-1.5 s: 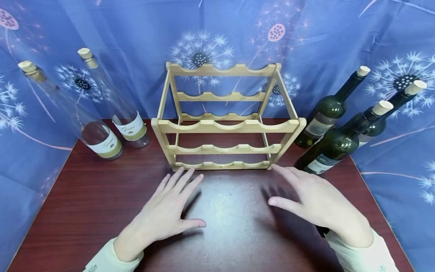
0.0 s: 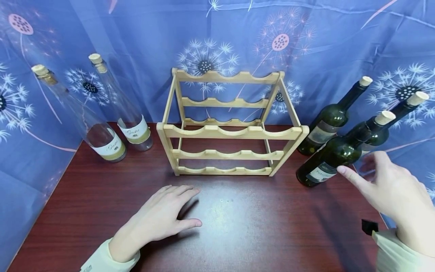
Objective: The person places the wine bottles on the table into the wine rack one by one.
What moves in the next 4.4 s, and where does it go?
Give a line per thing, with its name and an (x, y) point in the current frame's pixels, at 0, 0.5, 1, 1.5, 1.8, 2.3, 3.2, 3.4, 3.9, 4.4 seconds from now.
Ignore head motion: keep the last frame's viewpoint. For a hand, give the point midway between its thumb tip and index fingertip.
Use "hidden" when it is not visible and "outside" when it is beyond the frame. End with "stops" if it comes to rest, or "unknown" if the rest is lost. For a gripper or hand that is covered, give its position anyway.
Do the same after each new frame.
dark green wine bottle: (336, 156) (336, 156) (336, 157) (336, 158) (335, 158) (336, 160) (324, 167) (318, 170) (302, 174) (285, 177)
right hand: (355, 166) (349, 154) (344, 151) (343, 154) (342, 154) (341, 153) (333, 161) (329, 164) (310, 167) (293, 170)

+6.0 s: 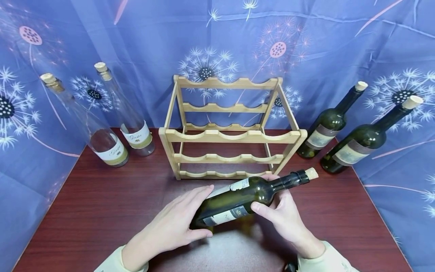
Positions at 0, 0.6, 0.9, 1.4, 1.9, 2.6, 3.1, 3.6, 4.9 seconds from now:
dark green wine bottle: (243, 198) (239, 201) (239, 200) (235, 198) (229, 196) (226, 201) (226, 208) (227, 220) (225, 215)
left hand: (215, 211) (214, 210) (212, 209) (208, 206) (203, 202) (200, 206) (201, 215) (203, 224) (201, 219)
right hand: (258, 191) (253, 196) (252, 196) (249, 194) (248, 206) (256, 212) (255, 203) (257, 216) (255, 212)

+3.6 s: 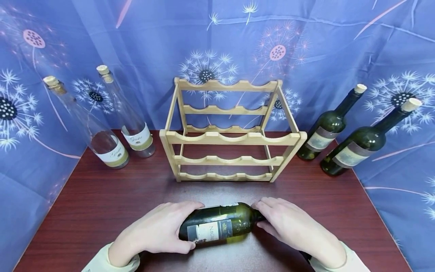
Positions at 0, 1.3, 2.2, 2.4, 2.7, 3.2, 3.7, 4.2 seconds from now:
dark green wine bottle: (227, 222) (225, 217) (225, 216) (226, 218) (225, 219) (223, 215) (225, 207) (223, 199)
left hand: (203, 225) (201, 220) (200, 218) (200, 218) (197, 219) (193, 214) (178, 200) (166, 188)

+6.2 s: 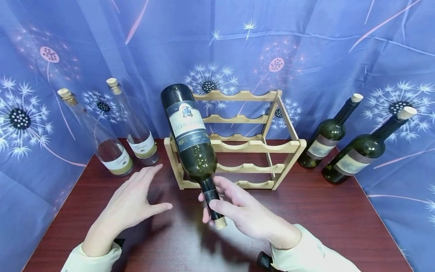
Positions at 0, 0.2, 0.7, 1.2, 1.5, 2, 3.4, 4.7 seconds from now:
dark green wine bottle: (194, 145) (193, 140) (192, 126) (197, 117) stops
left hand: (170, 185) (170, 185) (170, 185) (168, 184) (168, 184) (167, 184) (144, 163) (108, 151)
right hand: (206, 196) (200, 193) (193, 169) (195, 155) (196, 154) (198, 159) (225, 186) (248, 206)

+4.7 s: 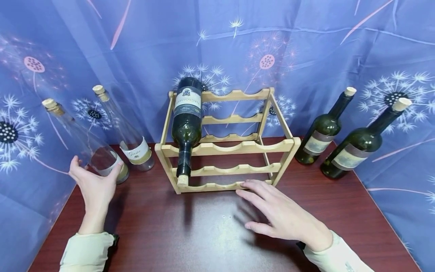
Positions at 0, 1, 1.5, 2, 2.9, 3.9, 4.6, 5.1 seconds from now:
clear glass wine bottle: (90, 148) (90, 149) (83, 153) (79, 152) (84, 160) (102, 181) (113, 190) (123, 194)
left hand: (100, 158) (103, 155) (101, 159) (96, 160) (101, 172) (105, 186) (111, 195) (119, 200)
right hand: (244, 208) (248, 207) (250, 206) (250, 204) stops

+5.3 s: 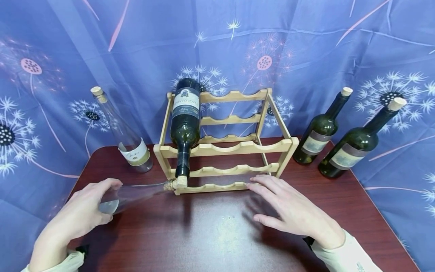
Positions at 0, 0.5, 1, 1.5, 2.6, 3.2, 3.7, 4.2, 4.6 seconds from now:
clear glass wine bottle: (126, 197) (136, 201) (151, 205) (169, 208) (198, 215) (210, 219) (217, 220) (218, 218) (219, 216)
left hand: (121, 203) (128, 206) (141, 209) (156, 210) (194, 216) (207, 219) (215, 222) (214, 219) (205, 220)
right hand: (252, 202) (253, 201) (252, 202) (251, 203) (242, 212) (240, 216) (239, 218) (242, 215) (246, 213)

